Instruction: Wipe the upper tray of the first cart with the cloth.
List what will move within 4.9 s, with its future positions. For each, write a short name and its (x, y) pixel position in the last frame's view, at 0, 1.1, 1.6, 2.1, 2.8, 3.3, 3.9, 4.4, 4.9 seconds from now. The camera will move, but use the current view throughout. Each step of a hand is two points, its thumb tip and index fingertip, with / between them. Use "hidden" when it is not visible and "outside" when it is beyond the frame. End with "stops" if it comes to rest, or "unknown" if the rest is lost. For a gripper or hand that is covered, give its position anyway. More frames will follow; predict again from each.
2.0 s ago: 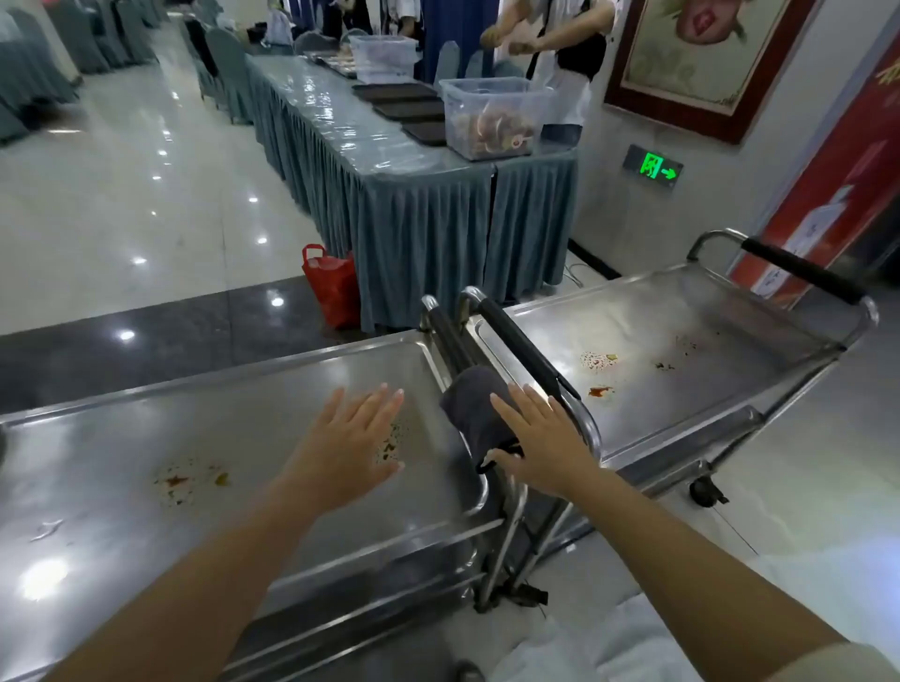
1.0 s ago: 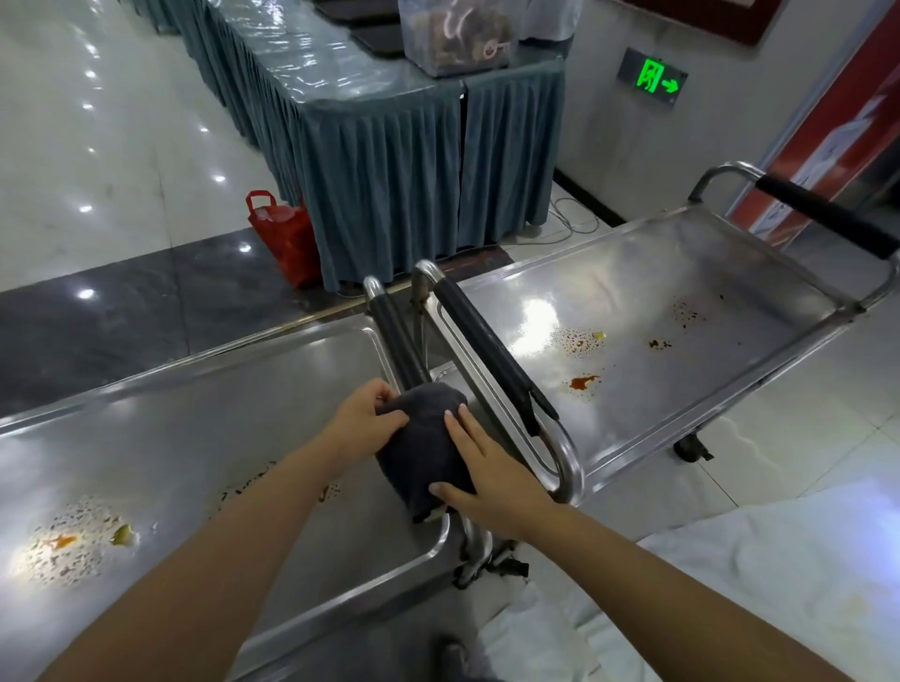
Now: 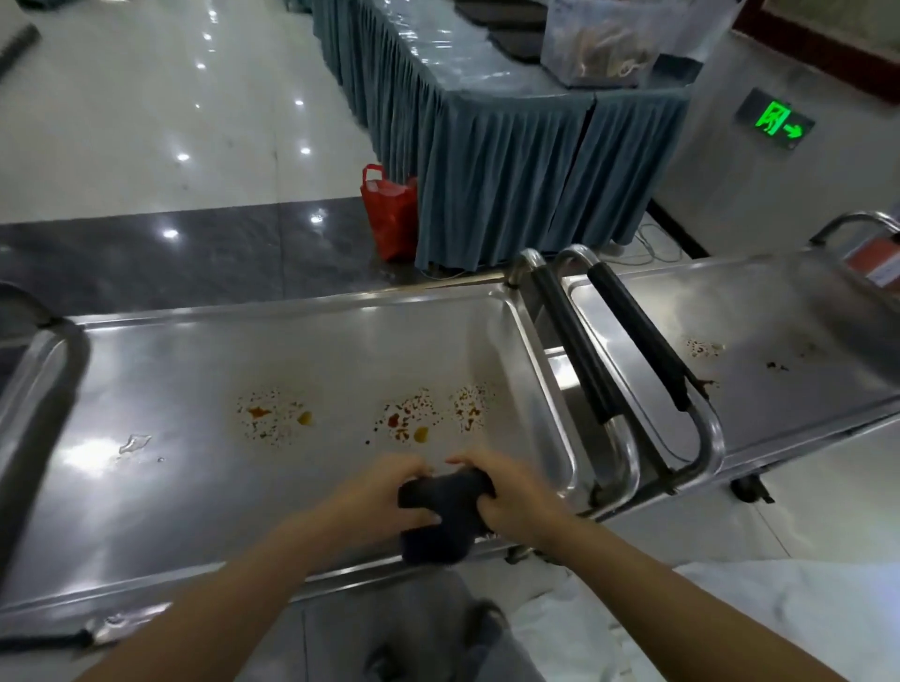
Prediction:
dark gray cloth: (446, 512) (507, 466) (474, 350) (484, 413) (431, 319) (458, 434) (424, 457) (386, 429) (367, 323)
left hand: (435, 520)/(436, 490) (425, 483)/(335, 480) (427, 483)/(333, 476) (428, 486)/(334, 480) (420, 480)/(333, 473) (415, 492)/(335, 475) (333, 522)/(224, 504) (327, 527)/(214, 522) (331, 518)/(220, 503)
right hand: (468, 497)/(445, 461) (499, 509)/(479, 471) (463, 374)/(443, 350) (491, 447)/(457, 416) (434, 329)/(401, 325) (454, 463)/(429, 454) (409, 501)/(388, 466) (376, 465)/(352, 441) (351, 349)/(336, 328)

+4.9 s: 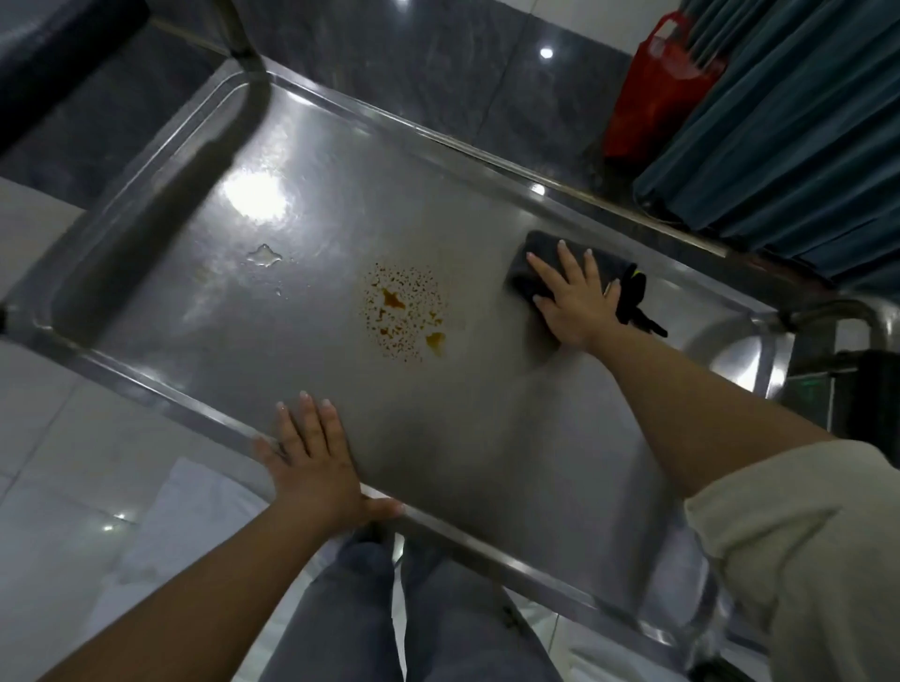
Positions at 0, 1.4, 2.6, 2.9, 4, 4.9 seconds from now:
dark gray cloth: (574, 278) (395, 457) (444, 201) (417, 270) (385, 369) (351, 306)
left hand: (408, 498)/(313, 400) (292, 415)/(206, 323) (298, 389)/(212, 294) (292, 376)/(208, 280) (160, 357)/(134, 272) (168, 399)/(157, 280)
right hand: (533, 297)/(532, 258) (345, 498)/(364, 441) (432, 224)/(403, 192) (402, 298)/(375, 261) (354, 379)/(359, 332) (333, 343)/(310, 302)

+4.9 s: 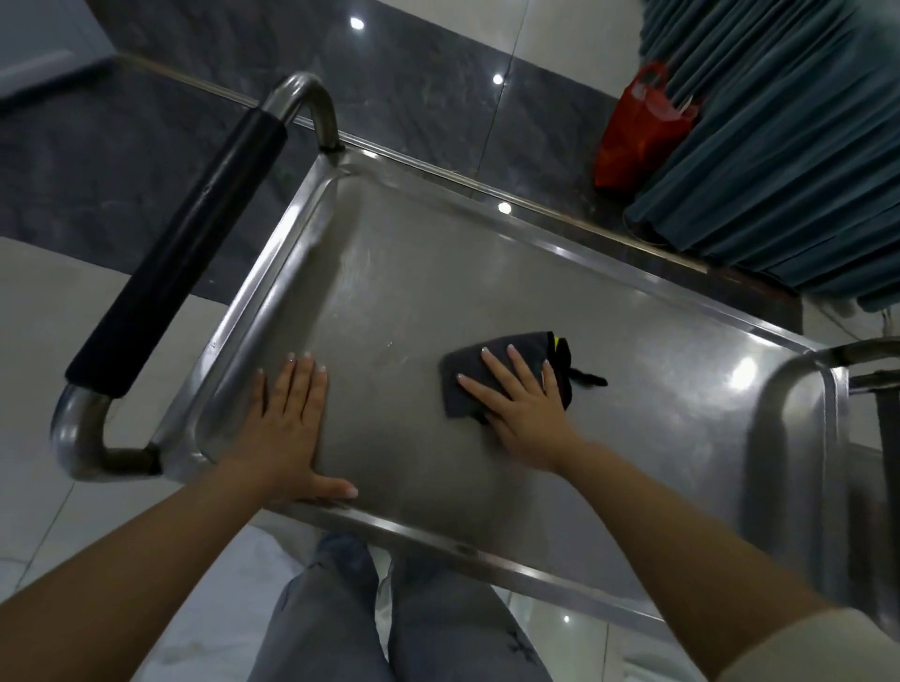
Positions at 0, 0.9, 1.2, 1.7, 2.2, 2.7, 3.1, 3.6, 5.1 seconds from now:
dark gray cloth: (503, 374) (487, 348) (495, 394) (429, 416) (395, 305) (366, 355) (385, 233) (418, 351) (755, 580)
left hand: (359, 484)/(312, 363) (364, 484)/(313, 361) (346, 478)/(309, 361) (288, 471)/(240, 350) (288, 462)/(241, 345) (292, 461)/(246, 345) (295, 457)/(247, 346) (294, 458)/(246, 341) (576, 558)/(555, 463)
right hand: (485, 409)/(465, 373) (464, 366)/(452, 377) (448, 418)/(462, 422) (408, 452)/(405, 390) (367, 314)/(372, 274) (336, 382)/(333, 341) (355, 249)/(352, 213) (373, 367)/(390, 321) (708, 596)/(729, 532)

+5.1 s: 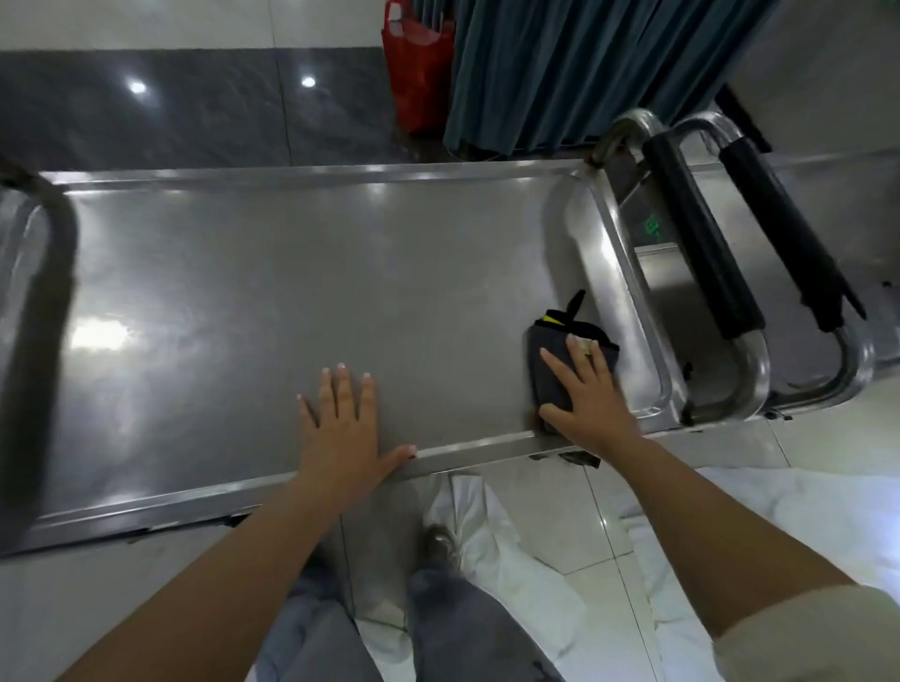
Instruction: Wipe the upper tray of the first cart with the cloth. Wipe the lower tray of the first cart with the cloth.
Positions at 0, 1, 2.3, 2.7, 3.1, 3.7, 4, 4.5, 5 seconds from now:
dark gray cloth: (572, 374) (430, 499) (345, 665) (377, 572) (399, 479) (405, 472) (444, 457) (438, 446) (445, 434)
left hand: (413, 439)/(362, 369) (320, 604)/(299, 512) (279, 679)/(304, 669) (325, 566)/(337, 549) (362, 465)/(369, 453) (362, 454)/(354, 437) (370, 459)/(361, 429) (368, 450)/(355, 425) (366, 450)/(351, 424)
right hand: (540, 407)/(545, 348) (423, 524)/(420, 467) (399, 660)/(373, 653) (423, 551)/(410, 535) (435, 451)/(433, 432) (381, 488)/(376, 449) (420, 466)/(424, 424) (415, 453)/(415, 417) (412, 447)/(422, 400)

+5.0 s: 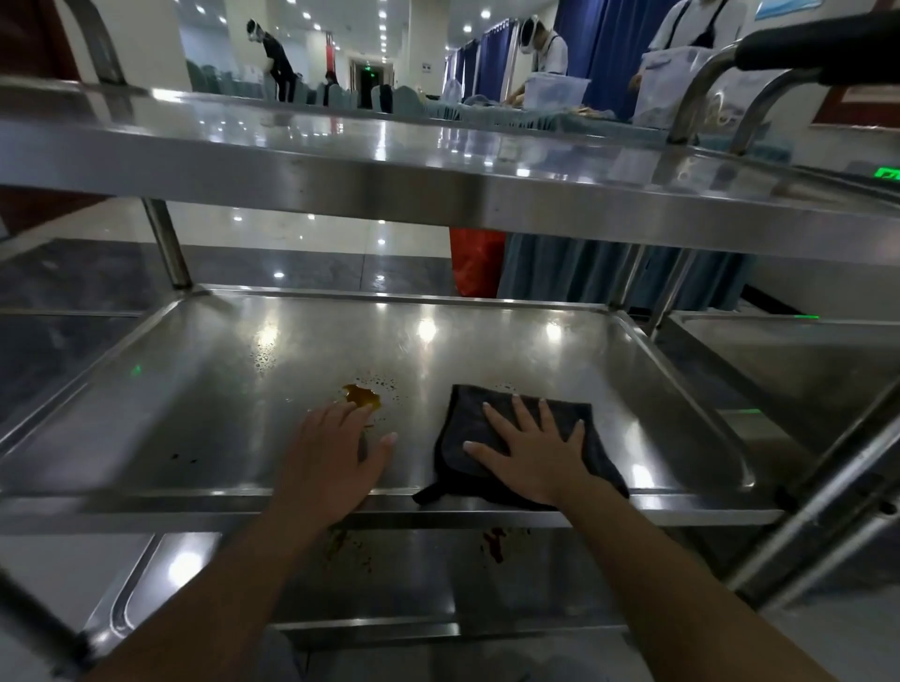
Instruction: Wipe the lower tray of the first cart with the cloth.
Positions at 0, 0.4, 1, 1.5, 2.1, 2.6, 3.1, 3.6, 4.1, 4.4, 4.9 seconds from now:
dark gray cloth: (525, 444) (544, 448) (372, 457) (392, 468) (233, 465) (186, 470) (222, 456) (167, 451) (443, 460) (363, 455) (557, 448)
left hand: (391, 432)/(373, 401) (385, 429)/(372, 403) (206, 474)/(157, 433) (100, 493)/(91, 445) (101, 493)/(52, 442) (39, 473)/(31, 427) (47, 471)/(44, 431) (48, 452)/(48, 465) (254, 437)/(234, 426) (262, 438)/(263, 428) (300, 442)/(275, 457)
right hand: (470, 443)/(485, 399) (506, 454)/(513, 405) (295, 473)/(338, 415) (339, 485)/(366, 425) (149, 479)/(181, 433) (109, 482)/(143, 429) (148, 469)/(181, 416) (72, 475)/(116, 421) (392, 466)/(406, 418) (305, 469)/(316, 421) (519, 451)/(515, 410)

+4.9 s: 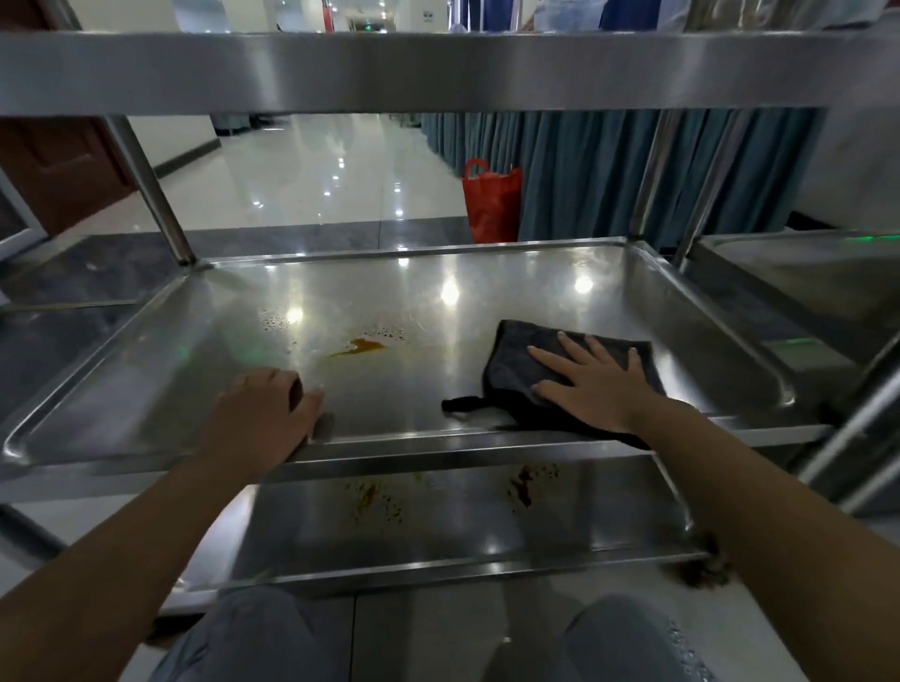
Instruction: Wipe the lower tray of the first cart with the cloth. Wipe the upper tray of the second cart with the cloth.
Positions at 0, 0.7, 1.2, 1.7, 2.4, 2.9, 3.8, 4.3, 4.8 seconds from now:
dark gray cloth: (574, 377) (387, 394) (601, 383) (420, 407) (181, 383) hidden hidden outside outside
left hand: (316, 387)/(294, 403) (299, 385)/(299, 384) (331, 389)/(330, 385) (319, 379)/(313, 385) outside/(67, 308) unknown
right hand: (533, 381)/(529, 344) (335, 412)/(338, 369) (555, 394)/(567, 348) (385, 482)/(380, 375) (270, 371)/(208, 319) unknown

